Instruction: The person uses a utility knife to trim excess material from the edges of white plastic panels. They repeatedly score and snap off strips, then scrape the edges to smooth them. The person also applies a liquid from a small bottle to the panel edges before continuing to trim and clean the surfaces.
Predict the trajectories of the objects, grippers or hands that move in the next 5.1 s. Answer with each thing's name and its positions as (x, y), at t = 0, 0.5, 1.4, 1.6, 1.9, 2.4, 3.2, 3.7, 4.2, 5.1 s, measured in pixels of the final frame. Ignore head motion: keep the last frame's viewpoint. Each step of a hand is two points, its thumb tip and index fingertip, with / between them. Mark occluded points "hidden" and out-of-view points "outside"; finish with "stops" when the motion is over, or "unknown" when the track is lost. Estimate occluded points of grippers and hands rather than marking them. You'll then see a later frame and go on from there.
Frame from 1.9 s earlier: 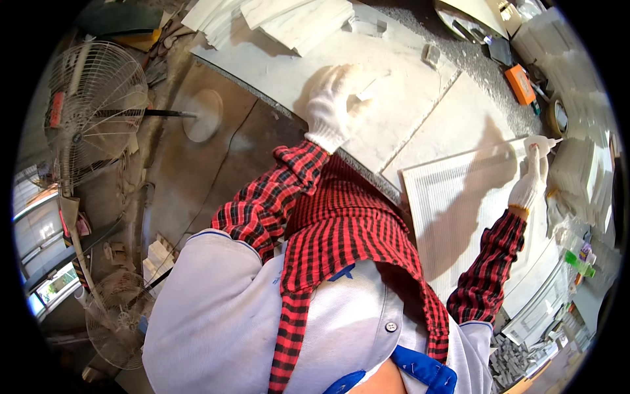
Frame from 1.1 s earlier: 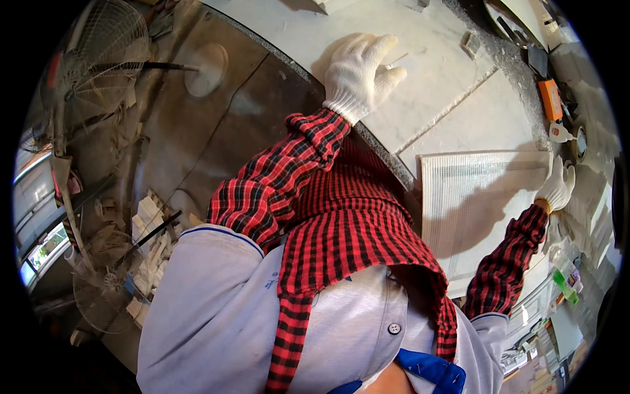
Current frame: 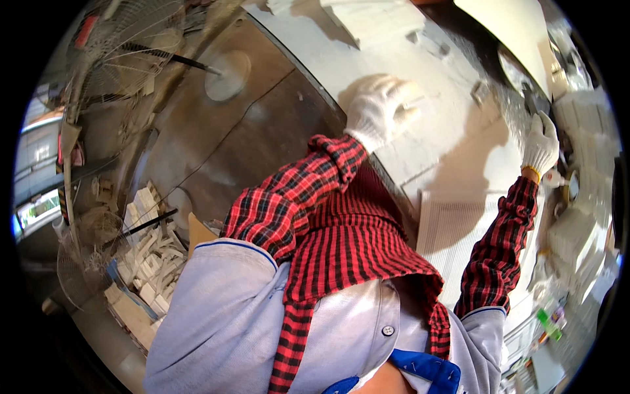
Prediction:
flat metal knife blade: (532, 106) (467, 205) (515, 104) (520, 87) (509, 122) (445, 195) (446, 196) (463, 194) (533, 100) (474, 223)
left hand: (418, 112)/(411, 86) (415, 104)/(408, 81) (413, 112)/(411, 94) (411, 112)/(410, 95) (413, 110)/(412, 92) (404, 143)/(403, 124) (401, 190)/(407, 169) (405, 204)/(417, 188) (419, 254)/(448, 240) (431, 157)/(433, 134)
right hand: (538, 117)/(539, 113) (472, 223)/(473, 214) (519, 87)/(516, 81) (523, 91)/(519, 84) (517, 142)/(515, 130) (459, 210)/(457, 198) (457, 210)/(455, 199) (470, 206)/(468, 193) (538, 112)/(540, 107) (478, 234)/(477, 228)

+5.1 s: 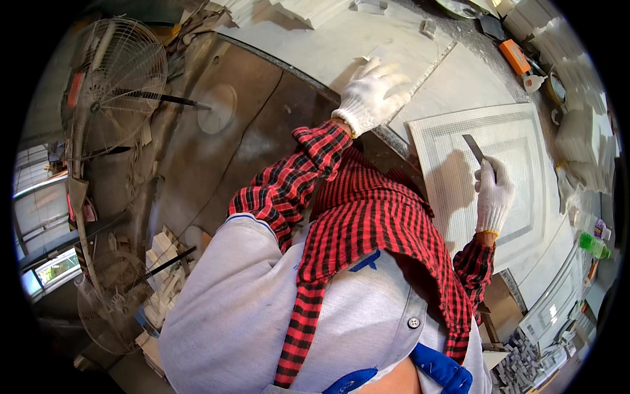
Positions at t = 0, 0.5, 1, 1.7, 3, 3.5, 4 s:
flat metal knife blade: (474, 150) (430, 135) (429, 141) (424, 136) (434, 143) (433, 143) (430, 137)
left hand: (407, 99)/(403, 80) (426, 113)/(421, 108) (404, 174)/(395, 176) (413, 184)/(413, 184) (418, 194)/(419, 195) (407, 185)/(406, 191) (396, 140)/(393, 147)
right hand: (484, 161)/(481, 158) (437, 148)/(438, 147) (430, 160)/(435, 150) (418, 155)/(429, 147) (427, 162)/(439, 149) (427, 162)/(437, 149) (425, 155)/(436, 140)

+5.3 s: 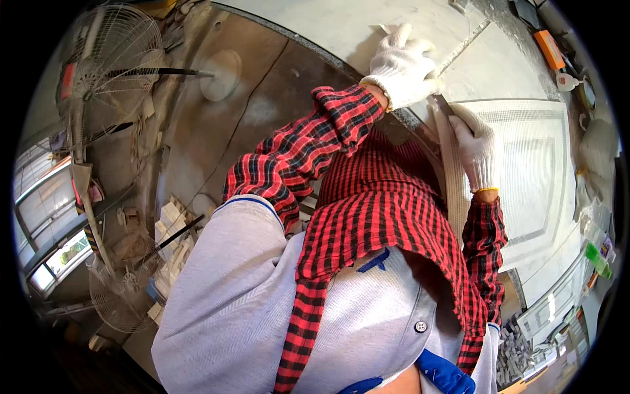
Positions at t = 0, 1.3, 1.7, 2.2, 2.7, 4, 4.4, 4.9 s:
flat metal knife blade: (444, 107) (441, 110) (441, 111) (442, 114) (431, 142) (444, 112) (439, 116) (435, 112)
left hand: (438, 88)/(426, 80) (429, 93)/(418, 84) (429, 93)/(422, 82) (436, 93)/(427, 80) (419, 122)/(408, 115) (432, 147)/(425, 154) (433, 149)/(422, 154) (430, 152)/(427, 153)
right hand: (455, 117)/(455, 108) (456, 115)/(452, 104) (456, 116)/(451, 105) (453, 122)/(453, 112) (447, 150)/(445, 134) (446, 134)/(451, 122) (440, 140)/(446, 125) (433, 137)/(442, 120)

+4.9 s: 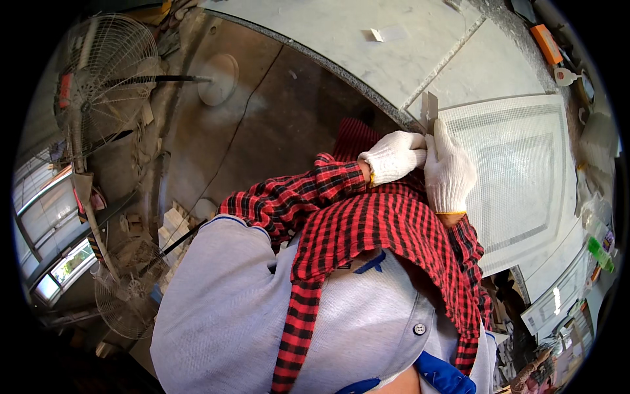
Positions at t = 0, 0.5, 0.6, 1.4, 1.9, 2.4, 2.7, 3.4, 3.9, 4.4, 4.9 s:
flat metal knife blade: (432, 112) (424, 108) (426, 106) (471, 170) (494, 195) (464, 153) (456, 155) (446, 155) (438, 157) (428, 159) (420, 146)
white panel with gray square pattern: (511, 179) (511, 179) (511, 179) (511, 179) (484, 166) (476, 172) (469, 172) (461, 185) stops
left hand: (428, 153)/(425, 154) (429, 155)/(429, 153) (430, 159)/(430, 155) (437, 163)/(434, 171) (440, 190)/(450, 185) (445, 199)/(460, 187) (447, 192)/(459, 183) (440, 148)/(452, 153) (437, 151)/(446, 157) (426, 154)/(434, 160) (412, 142)/(423, 153)
right hand: (430, 138)/(439, 120) (427, 131)/(432, 115) (433, 131)/(436, 115) (471, 199)/(484, 181) (493, 215)/(494, 209) (478, 155)/(476, 151) (472, 146)/(469, 148) (457, 147)/(455, 150) (448, 150)/(447, 153) (438, 151)/(436, 154) (442, 154)/(430, 139)

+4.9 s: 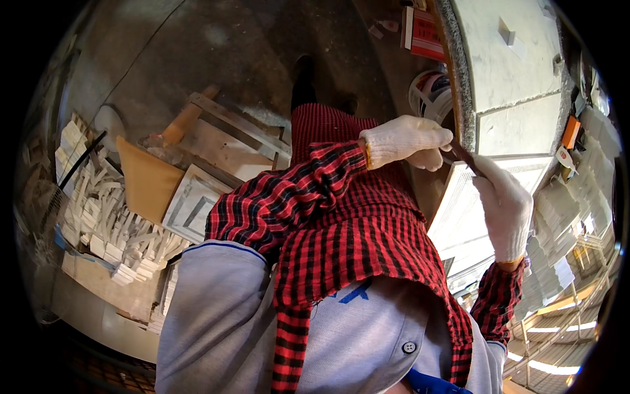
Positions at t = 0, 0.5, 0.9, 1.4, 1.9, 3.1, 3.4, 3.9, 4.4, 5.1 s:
flat metal knife blade: (464, 156) (451, 181) (453, 171) (455, 171) (454, 167) (460, 154) (460, 153) (457, 155) (472, 136) (495, 185)
left hand: (447, 138)/(444, 148) (429, 163)/(430, 151) (437, 150)/(439, 141) (437, 147)/(441, 140) (438, 146)/(442, 139) (445, 136)/(447, 130) (445, 134)/(449, 129) (443, 136)/(446, 129) (438, 116)/(440, 103) (454, 133)/(454, 125)
right hand: (481, 179)/(479, 159) (462, 194)/(467, 172) (463, 188)/(465, 173) (464, 183)/(464, 169) (465, 179)/(465, 167) (476, 166)/(475, 153) (476, 164)/(474, 152) (474, 162)/(472, 151) (500, 162)/(498, 144) (505, 214)/(505, 197)

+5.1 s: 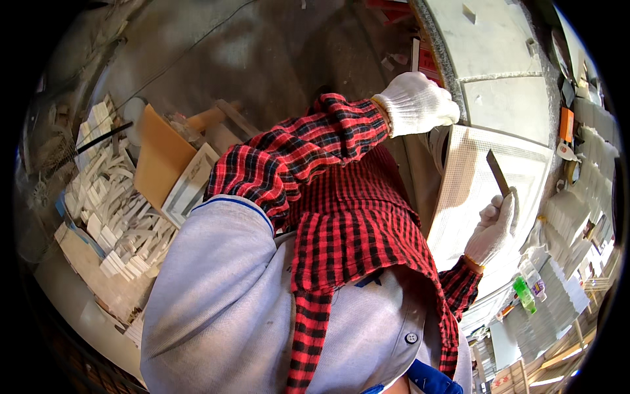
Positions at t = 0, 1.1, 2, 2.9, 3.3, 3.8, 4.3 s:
flat metal knife blade: (498, 173) (491, 167) (461, 287) (468, 279) (457, 278) (455, 258) (457, 278)
white panel with gray square pattern: (489, 202) (489, 202) (488, 209) (480, 195) (478, 191) (478, 195) (478, 198)
left hand: (450, 120)/(450, 116) (427, 106)/(413, 104) (450, 181)/(449, 184) (443, 152)/(445, 151) (430, 151)/(430, 145) (427, 149)/(427, 142) (445, 113)/(440, 114)
right hand: (513, 198)/(511, 186) (505, 195)/(501, 181) (456, 301)/(459, 294) (459, 295)/(461, 288) (439, 283)/(444, 277) (443, 269)/(452, 265) (446, 273)/(448, 265)

